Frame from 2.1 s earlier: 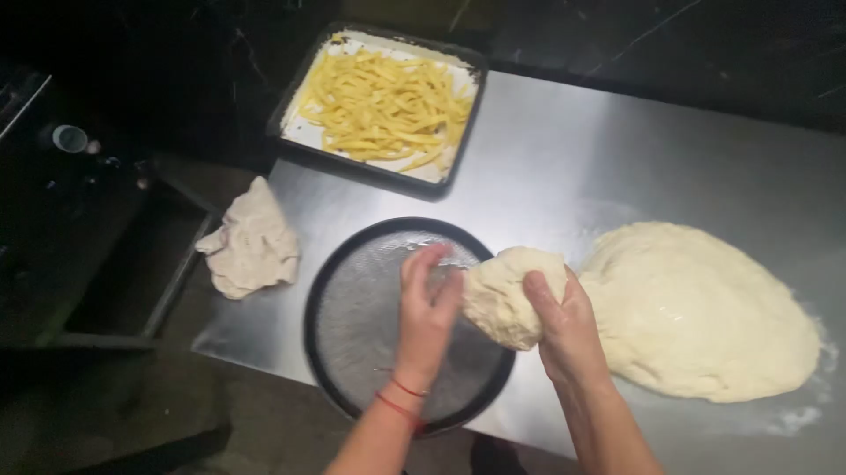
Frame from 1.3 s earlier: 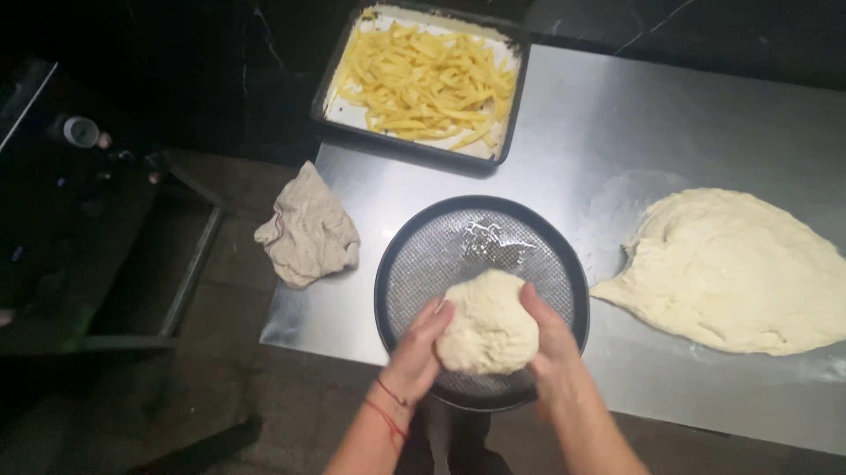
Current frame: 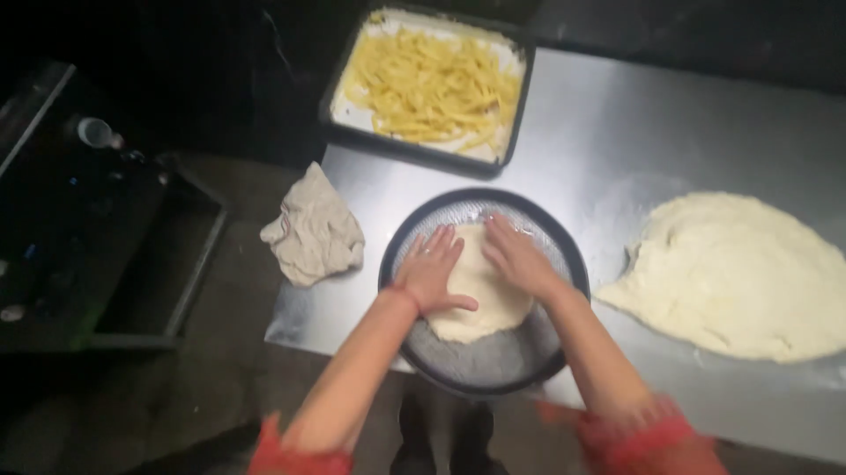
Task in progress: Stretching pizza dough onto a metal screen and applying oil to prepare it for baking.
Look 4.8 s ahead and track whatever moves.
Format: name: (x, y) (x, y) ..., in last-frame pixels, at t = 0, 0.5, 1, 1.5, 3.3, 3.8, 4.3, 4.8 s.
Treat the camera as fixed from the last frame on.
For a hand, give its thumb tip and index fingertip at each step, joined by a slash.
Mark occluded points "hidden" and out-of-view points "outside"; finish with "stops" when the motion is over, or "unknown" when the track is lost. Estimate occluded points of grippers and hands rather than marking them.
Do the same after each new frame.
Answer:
small portion of pizza dough: (476, 284) (475, 297) (469, 310) (516, 304) hidden hidden outside (508, 289)
round black pizza pan: (484, 290) (484, 290) (484, 290) (527, 313) hidden hidden outside (526, 321)
beige striped kitchen towel: (315, 230) (315, 230) (315, 230) (315, 241) (463, 292) (480, 302) (488, 321) (478, 307)
left hand: (476, 322)/(464, 250) (474, 388)/(477, 338) (471, 348)/(465, 278) (329, 257)/(312, 247) (414, 317)/(424, 298) (519, 299)/(517, 284) (557, 306)/(560, 260) (404, 274)/(395, 220)
right hand: (486, 248)/(484, 231) (501, 373)/(497, 333) (464, 309)/(479, 264) (612, 358)/(629, 351) unknown

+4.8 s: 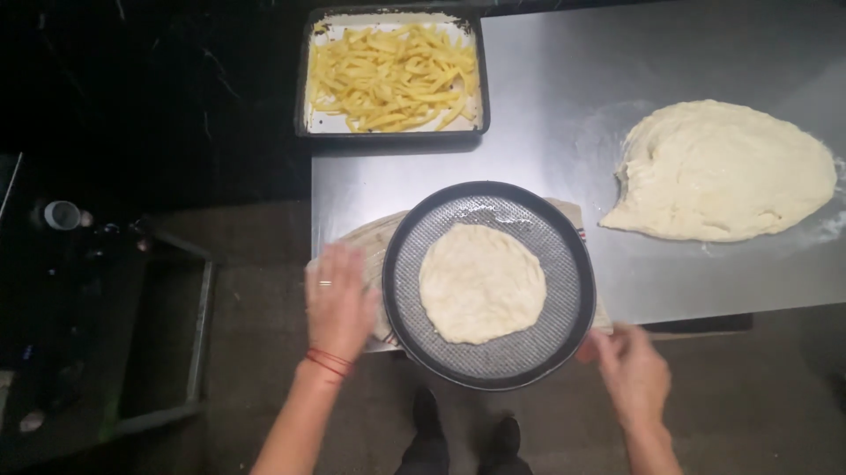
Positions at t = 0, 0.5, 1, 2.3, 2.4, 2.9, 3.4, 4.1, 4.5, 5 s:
small portion of pizza dough: (481, 284) (490, 288) (495, 307) (488, 312) (482, 320) (482, 334) (495, 344) (494, 320) (505, 334) (497, 332)
round black pizza pan: (489, 285) (489, 285) (489, 285) (489, 285) (489, 285) (489, 285) (489, 285) (500, 338) (499, 338) (487, 346)
left hand: (381, 293)/(361, 243) (493, 308)/(489, 256) (492, 305)/(474, 242) (517, 422)/(512, 357) (515, 429)/(509, 369) (507, 341)/(503, 291) (479, 324)/(458, 276) (396, 350)/(370, 332) (443, 245)/(451, 229) (487, 290)/(479, 256)
right hand: (595, 335)/(614, 330) (490, 287)/(497, 249) (477, 270)/(482, 232) (537, 398)/(533, 346) (537, 383)/(532, 337) (500, 311)/(511, 274) (498, 292)/(512, 255) (553, 251)/(565, 243) (601, 380)/(618, 395) (495, 288)/(494, 261)

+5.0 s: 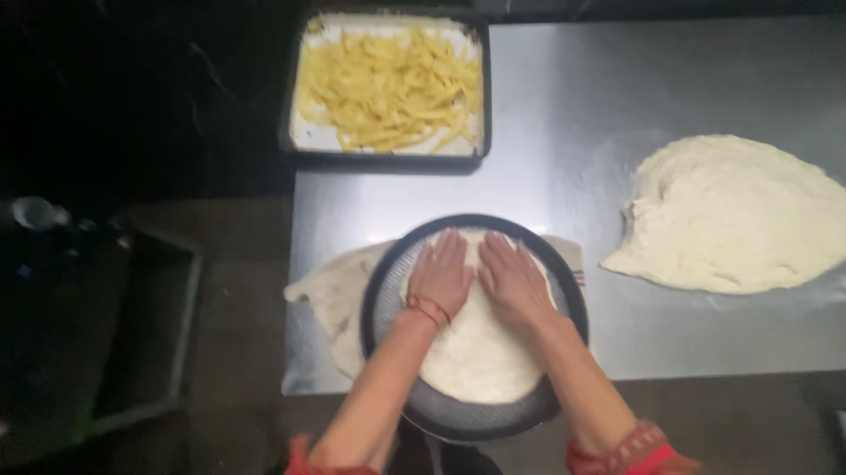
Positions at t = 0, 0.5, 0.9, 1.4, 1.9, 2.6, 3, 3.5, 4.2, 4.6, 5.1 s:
small portion of pizza dough: (481, 317) (470, 318) (476, 301) (482, 321) (484, 316) (509, 320) (495, 333) (497, 339) (484, 296) (493, 313) (498, 328)
round black pizza pan: (475, 327) (475, 327) (476, 313) (476, 328) (476, 328) (502, 317) (488, 338) (488, 338) (473, 301) (475, 317) (475, 317)
left hand: (473, 274)/(467, 239) (446, 284)/(429, 254) (373, 326)/(361, 316) (465, 287)/(453, 253) (460, 251)/(457, 230) (408, 242)/(409, 236) (469, 317)/(459, 282) (468, 263)/(465, 237) (363, 303)/(358, 279) (465, 275)/(456, 241) (474, 264)/(472, 237)
right hand: (481, 272)/(482, 245) (489, 277)/(498, 242) (569, 251)/(577, 253) (481, 307)/(486, 270) (498, 250)/(493, 231) (608, 344)/(623, 348) (471, 326)/(471, 291) (485, 265)/(483, 236) (569, 245)/(581, 250) (499, 307)/(504, 267) (480, 269)/(478, 240)

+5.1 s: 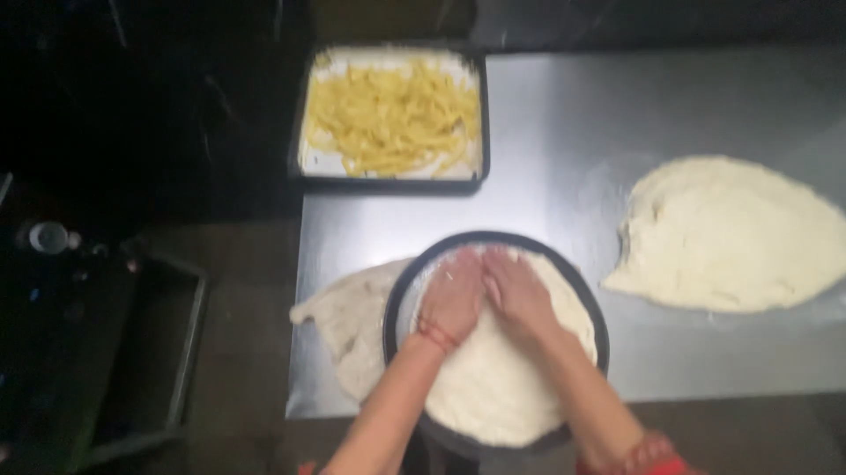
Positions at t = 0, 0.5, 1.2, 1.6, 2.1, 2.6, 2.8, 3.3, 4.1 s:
small portion of pizza dough: (500, 344) (486, 339) (484, 322) (490, 325) (492, 321) (475, 317) (472, 311) (474, 320) (475, 338)
round black pizza pan: (496, 343) (496, 343) (496, 343) (496, 343) (496, 343) (457, 307) (454, 305) (442, 327) (442, 327)
left hand: (475, 282)/(473, 257) (471, 278)/(466, 248) (445, 287)/(439, 254) (474, 302)/(465, 266) (474, 267)/(466, 237) (431, 296)/(410, 260) (381, 343)/(363, 320) (484, 388)/(473, 332) (465, 295)/(446, 258)
right hand: (482, 287)/(479, 259) (494, 275)/(499, 247) (546, 330)/(558, 299) (470, 308)/(479, 269) (482, 274)/(484, 242) (518, 253)/(517, 241) (558, 256)/(564, 251) (489, 378)/(493, 333) (491, 287)/(492, 258)

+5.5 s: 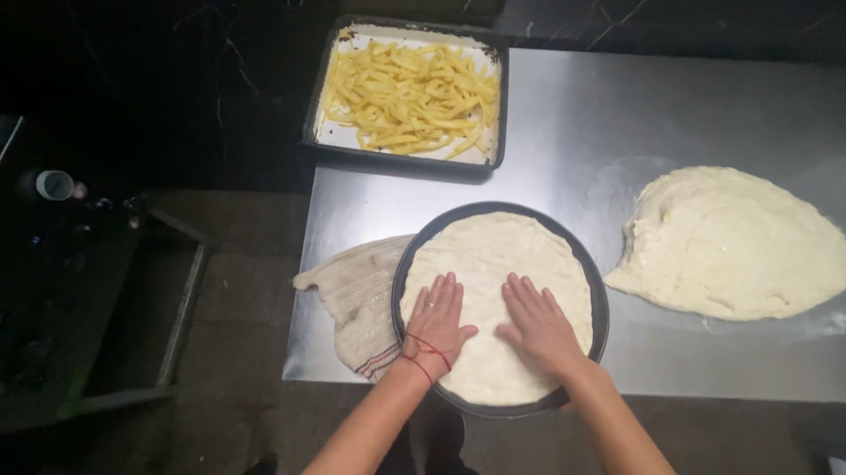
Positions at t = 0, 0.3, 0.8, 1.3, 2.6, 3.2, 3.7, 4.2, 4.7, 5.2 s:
small portion of pizza dough: (496, 307) (495, 328) (468, 315) (488, 294) (497, 318) (490, 327) (496, 321) (490, 323) (494, 315) (509, 324)
round black pizza pan: (500, 309) (500, 309) (500, 309) (495, 283) (472, 329) (465, 334) (483, 323) (481, 322) (488, 316) (508, 323)
left hand: (481, 329)/(460, 285) (471, 280)/(448, 247) (461, 253)/(450, 219) (381, 288)/(373, 272) (403, 298)/(405, 289) (408, 298)/(411, 287) (409, 293)/(413, 286) (407, 290)/(407, 278) (402, 308)/(396, 292) (423, 298)/(420, 272)
right hand: (503, 325)/(510, 279) (479, 280)/(484, 245) (493, 254)/(495, 229) (597, 251)/(605, 246) (416, 309)/(419, 281) (422, 329)/(418, 299) (434, 283)/(439, 257) (423, 300)/(428, 267) (448, 254)/(443, 240) (491, 310)/(491, 275)

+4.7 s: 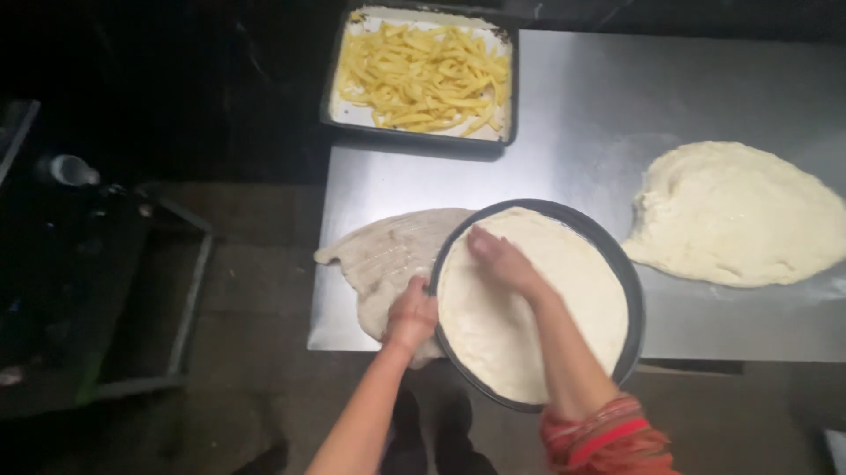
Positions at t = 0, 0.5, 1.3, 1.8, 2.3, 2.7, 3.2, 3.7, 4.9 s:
small portion of pizza dough: (531, 305) (554, 313) (548, 308) stops
round black pizza pan: (537, 306) (557, 313) (550, 304) stops
left hand: (432, 297)/(425, 281) (455, 287)/(451, 261) (447, 285)/(443, 258) (456, 312)/(460, 315) (449, 314)/(454, 315) (424, 311)/(424, 311) (424, 325)/(431, 320) (446, 329)/(447, 330) (326, 397)/(315, 376)
right hand: (479, 244)/(472, 230) (529, 300)/(529, 265) (520, 318)/(516, 307) (528, 324)/(522, 308) (536, 317)/(538, 302) (539, 316)/(542, 300) (491, 344)/(490, 335) (507, 333)/(508, 321) (514, 322)/(517, 305)

